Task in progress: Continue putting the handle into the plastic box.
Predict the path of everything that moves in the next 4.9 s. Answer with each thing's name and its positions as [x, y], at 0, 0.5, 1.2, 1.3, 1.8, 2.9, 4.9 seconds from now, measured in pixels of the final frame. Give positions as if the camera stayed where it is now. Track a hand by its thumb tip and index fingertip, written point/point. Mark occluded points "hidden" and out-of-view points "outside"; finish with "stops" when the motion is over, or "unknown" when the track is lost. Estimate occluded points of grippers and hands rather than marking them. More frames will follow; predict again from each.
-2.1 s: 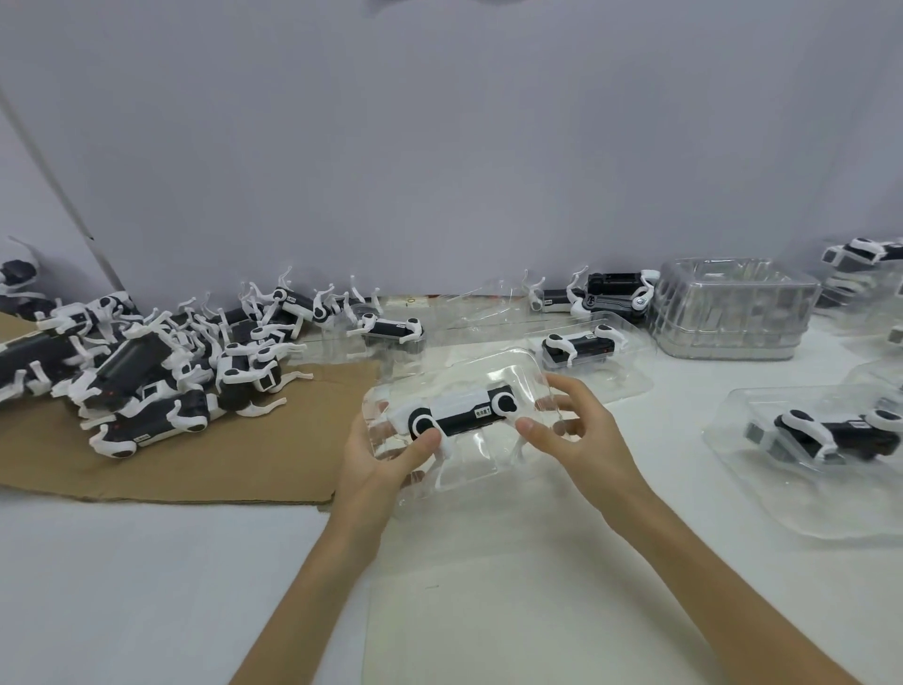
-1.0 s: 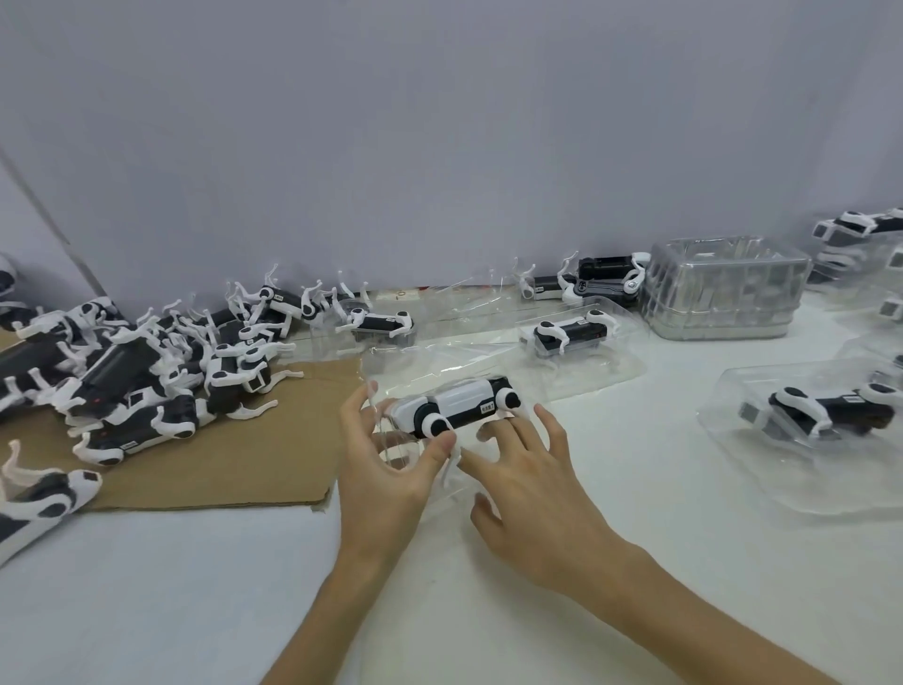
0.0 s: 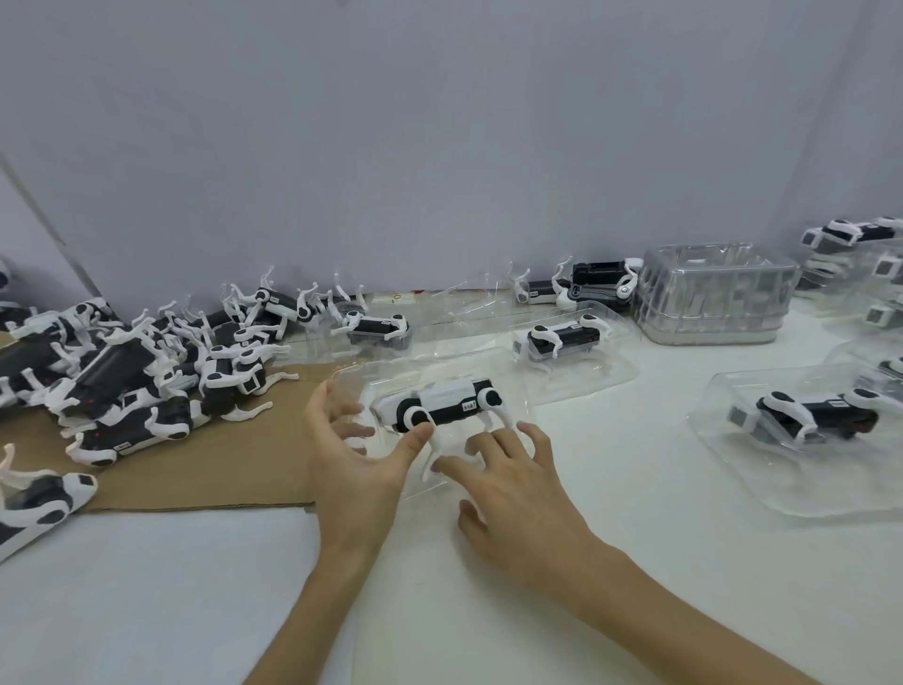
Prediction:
robot dog toy in clear tray: [440, 407] [453, 420] [481, 448] [498, 447] [615, 393] stops
black and white robot dog toy: [542, 288] [542, 288] [542, 288] [542, 288] [542, 288] [542, 288] [457, 271]
clear plastic tray: [460, 306] [460, 306] [460, 306] [460, 306] [460, 306] [424, 318] [457, 433]
left hand: [436, 427]/[341, 372] [396, 417]/[399, 394] [427, 434]/[408, 399] [442, 441]/[425, 398] [479, 461]/[477, 412] [326, 393]/[356, 382] [386, 459]/[391, 423]
right hand: [463, 501]/[434, 462] [457, 494]/[453, 468] [486, 491]/[483, 417] [504, 483]/[498, 416] [497, 310]/[489, 289] [474, 388]/[412, 371] [436, 274]/[443, 274]

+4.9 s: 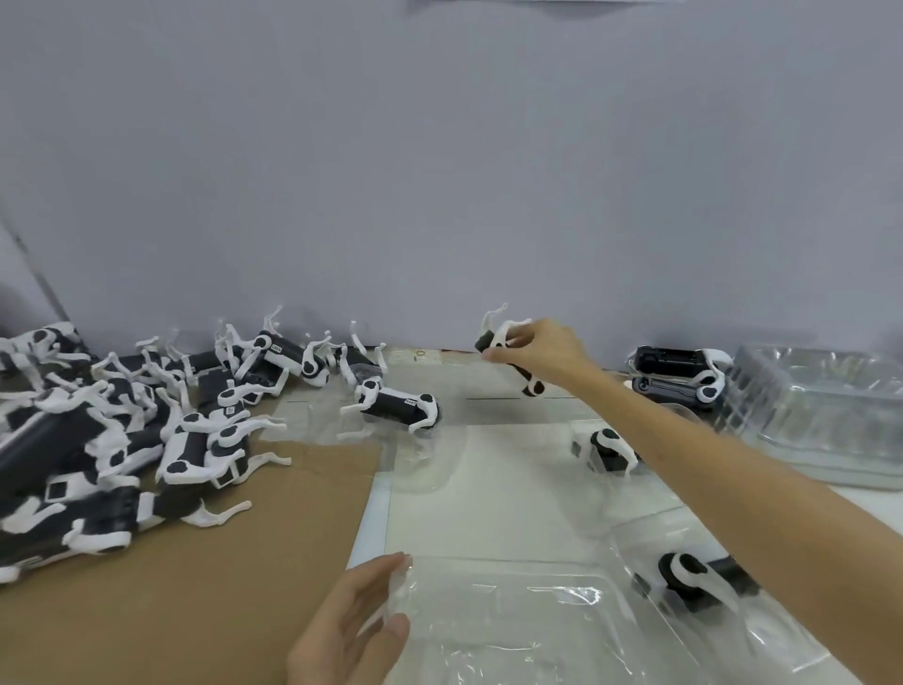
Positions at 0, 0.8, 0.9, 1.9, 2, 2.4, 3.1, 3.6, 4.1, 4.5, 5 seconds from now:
black and white robot dog toy: [511, 353] [421, 614] [449, 622] [538, 617] [508, 666] [502, 670] [497, 660] [496, 656] [449, 620] [449, 605] [470, 663]
clear plastic tray: [511, 628] outside outside outside outside outside outside outside hidden outside outside
left hand: [396, 636]/[411, 587] outside/[366, 517] outside/[387, 525] [413, 656]/[425, 588] [409, 645]/[429, 603] [399, 636]/[420, 613] [398, 609]/[371, 556] [456, 675]/[399, 551] [410, 668]/[373, 520] [410, 648]/[342, 523] [424, 648]/[394, 590]
right hand: [483, 352]/[491, 353] [545, 597]/[502, 550] [578, 630]/[541, 581] [587, 579]/[594, 596] [544, 614]/[554, 618] [531, 634]/[543, 635] [571, 595]/[562, 537] [570, 605]/[542, 524] [528, 653]/[582, 497] [524, 615]/[565, 534] outside

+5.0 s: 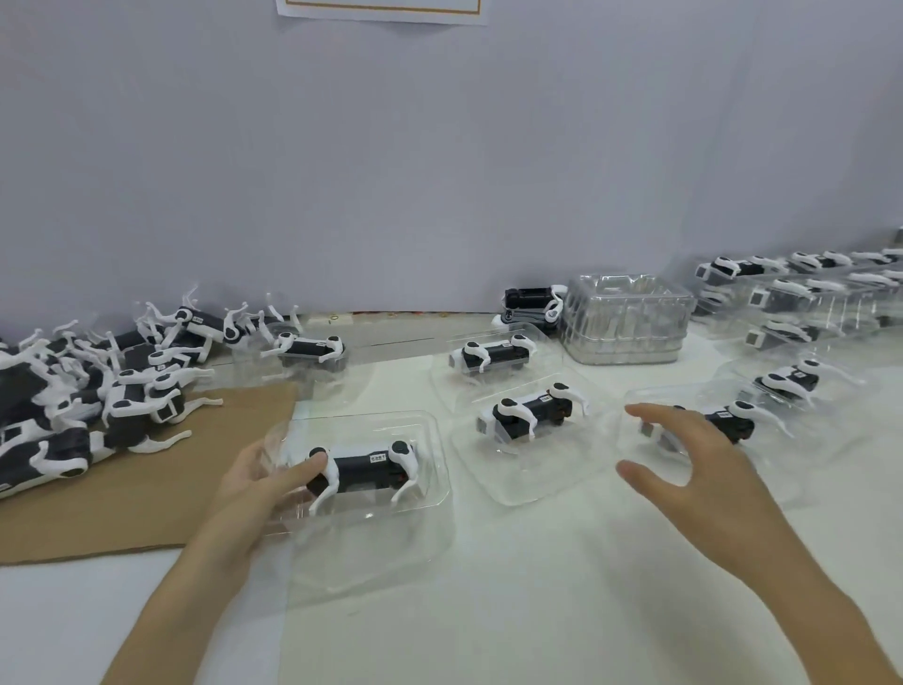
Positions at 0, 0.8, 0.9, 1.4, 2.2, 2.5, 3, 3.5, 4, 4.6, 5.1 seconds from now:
robot dog toy in clear tray: [533, 415] [533, 415] [533, 415] [533, 415] [533, 415] [533, 415] [533, 415] [625, 451] [663, 429] stops
black and white robot dog toy: [361, 470] [363, 471] [363, 471] [363, 472] [365, 473] [365, 473] [366, 474] [369, 476] [405, 475] [609, 388] [698, 379]
clear plastic tray: [361, 494] [363, 496] [364, 496] [363, 495] [366, 497] [366, 496] [367, 498] [370, 500] [401, 500] [617, 413] [704, 398]
robot dog toy in clear tray: [705, 428] [619, 360] [616, 363] [609, 367] stops
robot dog toy in clear tray: [792, 383] [792, 383] [792, 383] [767, 404] [706, 426] [666, 304] [627, 327] stops
left hand: [326, 460]/[308, 442] [329, 458]/[313, 438] [330, 460]/[316, 443] [330, 460]/[313, 448] [330, 459]/[311, 440] [330, 461]/[312, 440] [328, 458]/[310, 442] [337, 453]/[310, 431] [351, 452]/[343, 436] [340, 448]/[370, 460] [339, 456]/[366, 464]
right hand: [618, 463]/[621, 408] [615, 398]/[594, 364] [620, 400]/[602, 360] [780, 447]/[775, 414] [694, 433]/[690, 407] [637, 313]/[640, 284] [496, 393]/[498, 349] [602, 517]/[581, 462] [434, 567]/[422, 451] [593, 449]/[561, 413] [676, 436]/[651, 394]

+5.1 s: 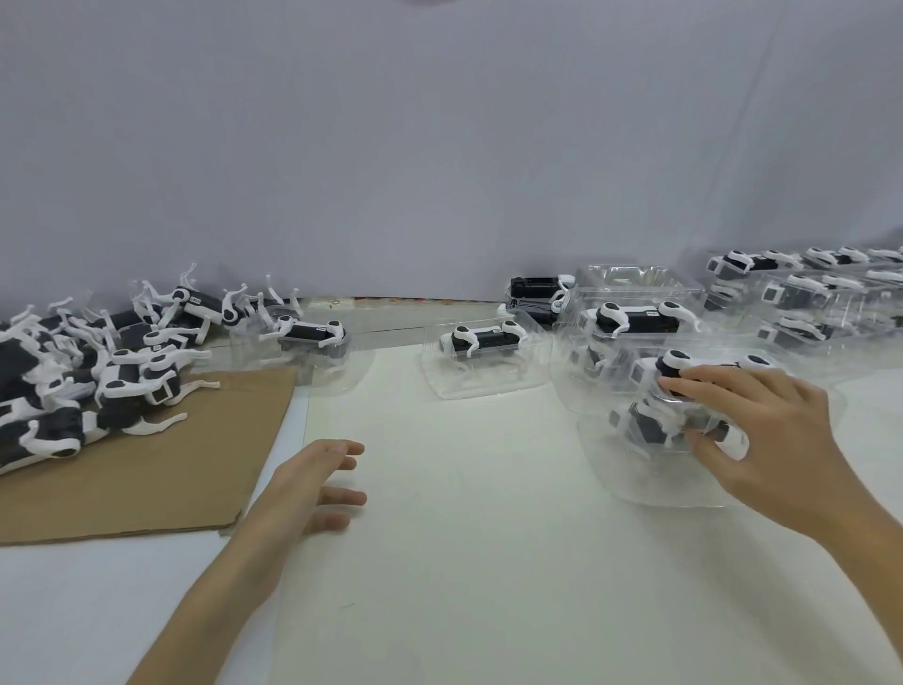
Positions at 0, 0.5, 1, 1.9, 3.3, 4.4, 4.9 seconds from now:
black and white robot dog toy: [713, 376] [797, 373] stops
clear plastic tray: [717, 395] [795, 387] stops
robot dog toy in clear tray: [483, 340] [480, 341] [450, 406] [592, 429] [640, 423] stops
robot dog toy in clear tray: [308, 333] [308, 333] [308, 333] [308, 333] [301, 333] [498, 362] [536, 354]
left hand: [338, 444]/[365, 453] [342, 452]/[363, 455] [329, 447]/[344, 440] [345, 457]/[360, 450] [358, 475]/[372, 481] stops
right hand: [687, 434]/[663, 390] [467, 386]/[457, 333] [433, 458]/[424, 429] [585, 505]/[573, 446] [330, 356]/[323, 341] [474, 395]/[448, 365] [527, 376]/[512, 364]

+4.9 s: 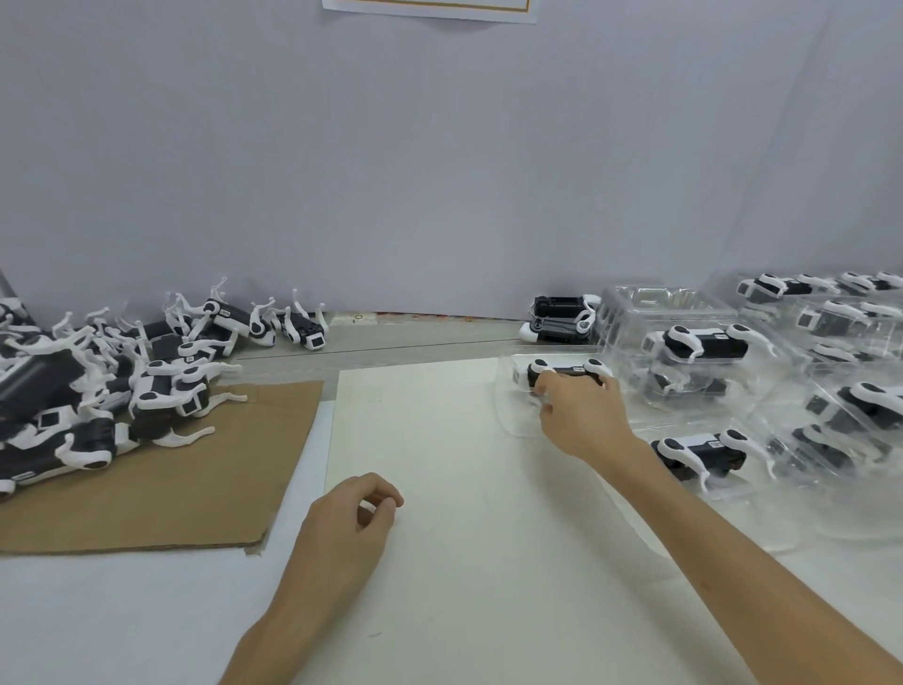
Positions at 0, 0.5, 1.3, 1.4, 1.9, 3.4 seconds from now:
stack of clear plastic covers: [660, 312] [660, 312] [632, 316] [633, 315] [635, 295] [418, 316]
left hand: [385, 500]/[402, 510] [394, 497]/[411, 500] [413, 538]/[411, 529] [415, 538]/[410, 530] [414, 532]/[410, 517] [376, 483]/[375, 449]
right hand: [555, 399]/[540, 385] [432, 382]/[419, 382] [609, 325]/[622, 297] [610, 325]/[626, 300] [646, 291]/[650, 295] [409, 331]/[432, 310]

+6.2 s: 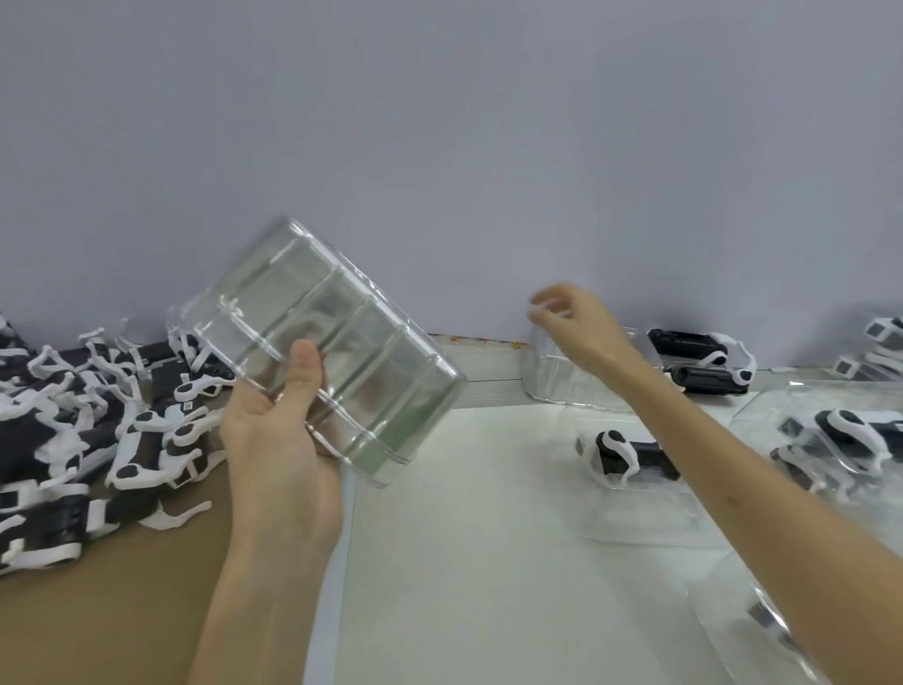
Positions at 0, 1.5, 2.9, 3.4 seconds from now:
clear ribbed plastic cover: [325, 349] [430, 387] [485, 576] [518, 566]
left hand: [312, 340]/[314, 334] [416, 376]/[440, 350] [483, 648]/[489, 637] [413, 592]/[465, 612]
right hand: [531, 313]/[526, 305] [528, 302]/[517, 317] [487, 628]/[495, 600] [524, 590]/[521, 557]

